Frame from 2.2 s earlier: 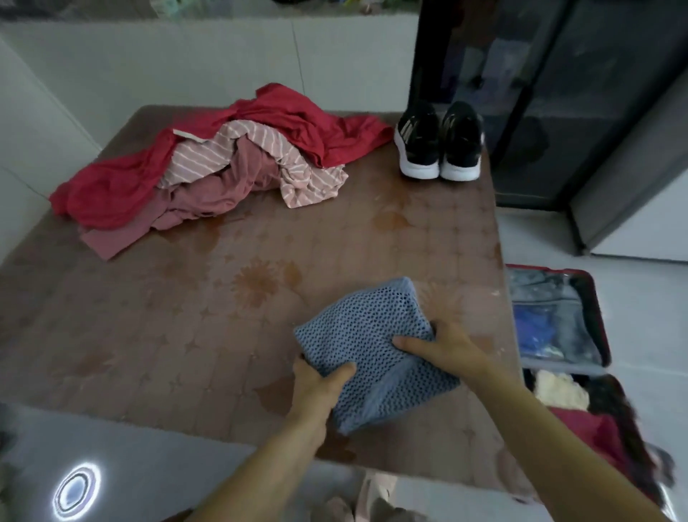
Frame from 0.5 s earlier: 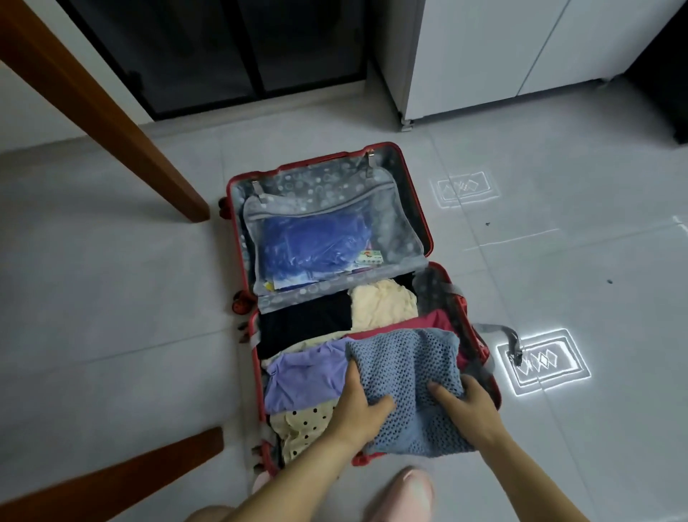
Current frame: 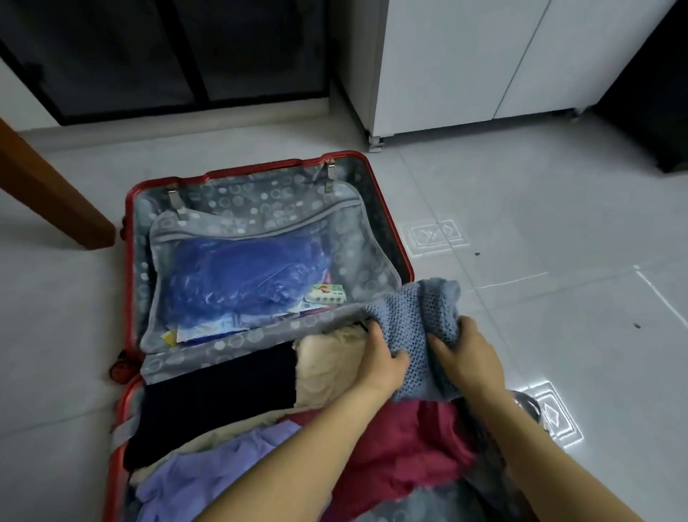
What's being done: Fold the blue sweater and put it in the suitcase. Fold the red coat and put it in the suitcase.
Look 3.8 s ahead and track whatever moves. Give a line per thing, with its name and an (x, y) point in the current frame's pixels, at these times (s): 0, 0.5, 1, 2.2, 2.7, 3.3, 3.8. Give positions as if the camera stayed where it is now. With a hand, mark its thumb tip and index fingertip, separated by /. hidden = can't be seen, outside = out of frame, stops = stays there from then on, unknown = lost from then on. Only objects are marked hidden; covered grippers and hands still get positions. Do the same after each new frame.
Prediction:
blue knitted sweater: (417, 336) (388, 347) (395, 331) (395, 351) stops
left hand: (403, 349)/(378, 317) (378, 364)/(359, 359) (402, 377)/(391, 335) (249, 405)/(263, 358) unknown
right hand: (430, 335)/(453, 329) (413, 351)/(417, 340) (395, 359)/(400, 326) (341, 403)/(355, 361) outside/(39, 284) unknown

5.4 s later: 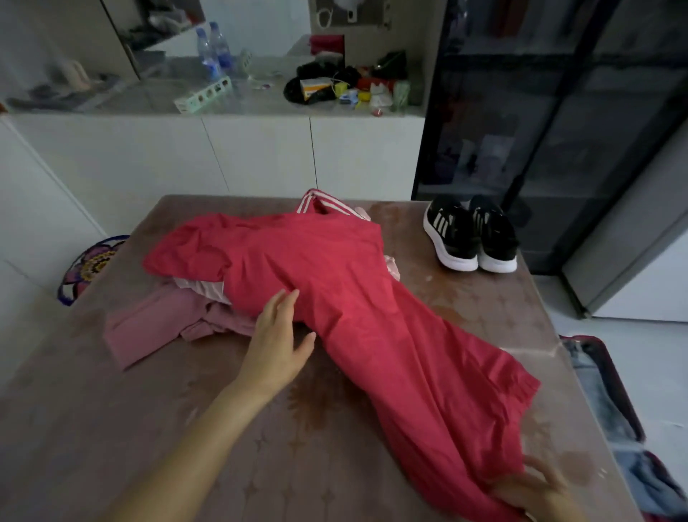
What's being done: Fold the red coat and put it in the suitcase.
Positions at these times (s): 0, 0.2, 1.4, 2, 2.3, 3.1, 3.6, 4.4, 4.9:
red hooded coat with white stripes: hidden (351, 308) (324, 298) (301, 328) (290, 363) (325, 363) (349, 362) (336, 379) (348, 396)
left hand: (313, 331)/(295, 288) (328, 352)/(310, 306) (321, 312)/(285, 290) (301, 334)/(300, 337) (189, 425)/(188, 421) (316, 450)/(304, 432) (325, 442)/(304, 408) (280, 516)/(272, 518) outside/(301, 506)

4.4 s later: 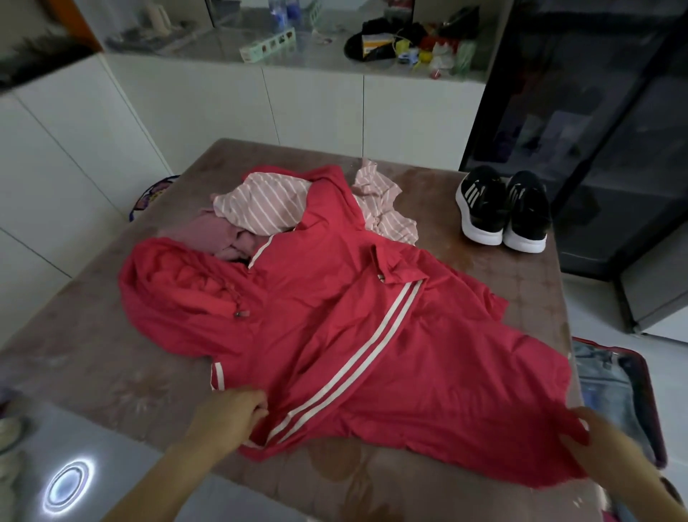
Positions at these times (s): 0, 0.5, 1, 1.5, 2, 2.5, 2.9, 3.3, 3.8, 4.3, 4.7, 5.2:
red hooded coat with white stripes: (344, 328) (351, 345) (351, 354) (352, 349) (362, 347) (366, 348) (370, 356) (368, 357) (365, 356) (351, 351) (350, 352) (355, 356)
left hand: (266, 410)/(259, 409) (291, 467)/(284, 406) (283, 446)/(271, 405) (304, 398)/(288, 352) (315, 426)/(287, 369) (312, 428)/(290, 382) (333, 434)/(300, 386) (322, 418)/(293, 372) (303, 414)/(283, 365) (268, 450)/(266, 383) outside/(257, 450) (231, 442)/(216, 458)
right hand: (563, 450)/(570, 427) (547, 425)/(563, 444) (541, 411)/(561, 428) (511, 312)/(513, 310) (477, 333)/(486, 308) (526, 359)/(543, 367) (500, 349)/(503, 353) (514, 335)/(499, 356) (519, 354)/(548, 332) (424, 350)/(435, 321) (421, 327)/(399, 315) (469, 225)/(472, 227)

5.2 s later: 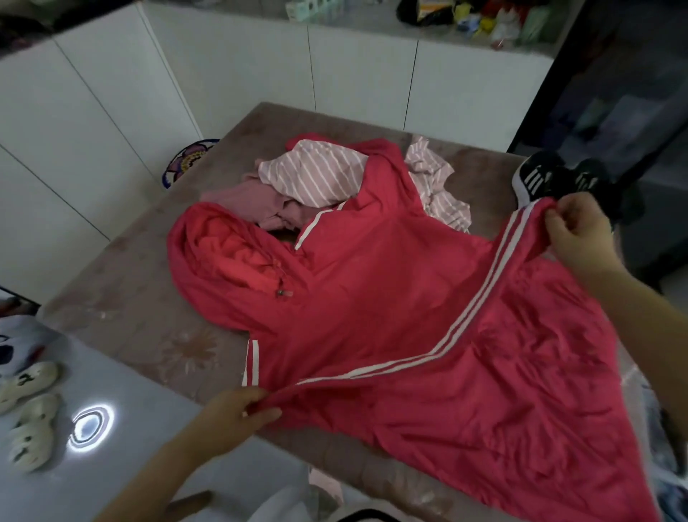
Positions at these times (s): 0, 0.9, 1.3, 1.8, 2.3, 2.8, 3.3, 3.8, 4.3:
red hooded coat with white stripes: (414, 339) (401, 335) (394, 305) (389, 295) (393, 329) (395, 334) (388, 352) (395, 355) (396, 339)
left hand: (280, 410)/(268, 424) (377, 383)/(387, 342) (373, 195)/(369, 189) (389, 160)/(369, 171) (386, 319)/(370, 319) (403, 244)/(394, 262) (463, 352)/(461, 333) (437, 367)/(443, 352) (340, 237)/(350, 234)
right hand: (550, 212)/(554, 215) (450, 287)/(464, 260) (454, 282)/(470, 257) (448, 282)/(466, 258) (434, 237)/(450, 232) (431, 279)/(434, 287) (486, 358)/(495, 379) (502, 348)/(488, 329) (647, 339)/(654, 345)

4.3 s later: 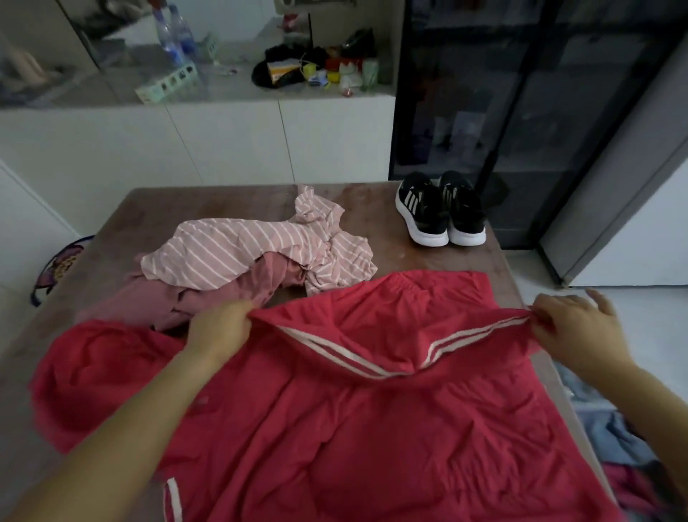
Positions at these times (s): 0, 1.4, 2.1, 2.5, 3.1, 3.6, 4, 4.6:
red hooded coat with white stripes: (333, 404) (334, 403) (322, 405) (323, 403) (327, 400) (339, 404) (342, 407) (357, 395)
left hand: (246, 315)/(257, 307) (283, 416)/(279, 397) (292, 436)/(279, 392) (324, 499)/(308, 438) (332, 485)/(325, 441) (381, 451)/(367, 407) (370, 432)/(351, 384) (273, 421)/(241, 395)
right hand: (535, 319)/(541, 323) (368, 483)/(365, 460) (333, 521)/outside (341, 410)/(343, 439) (350, 472)/(345, 438) (460, 453)/(456, 415) (478, 471)/(467, 433) (383, 437)/(376, 399)

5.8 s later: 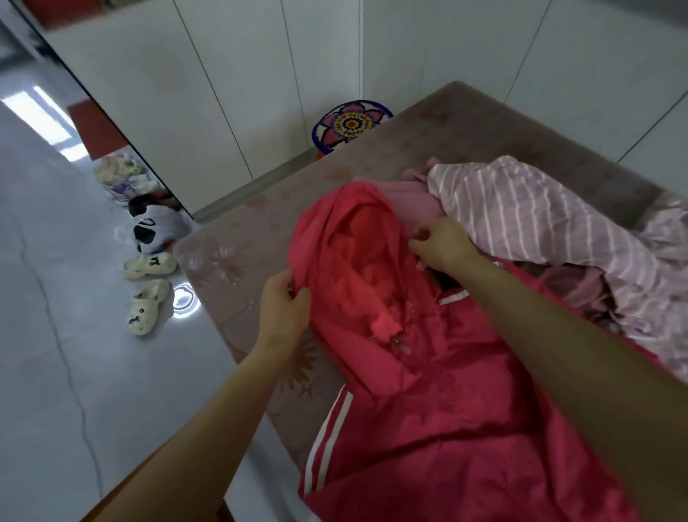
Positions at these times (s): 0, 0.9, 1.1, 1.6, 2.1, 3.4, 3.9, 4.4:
red hooded coat with white stripes: (462, 409) outside (599, 505) (597, 511) outside outside outside outside
left hand: (303, 293)/(310, 292) (495, 461)/(486, 410) (479, 476)/(454, 412) (481, 470)/(459, 410) (485, 305)/(484, 264) (657, 318)/(669, 322) outside outside
right hand: (417, 243)/(416, 252) (530, 454)/(535, 385) (492, 470)/(496, 404) (484, 460)/(492, 398) (392, 503)/(412, 452) outside outside outside

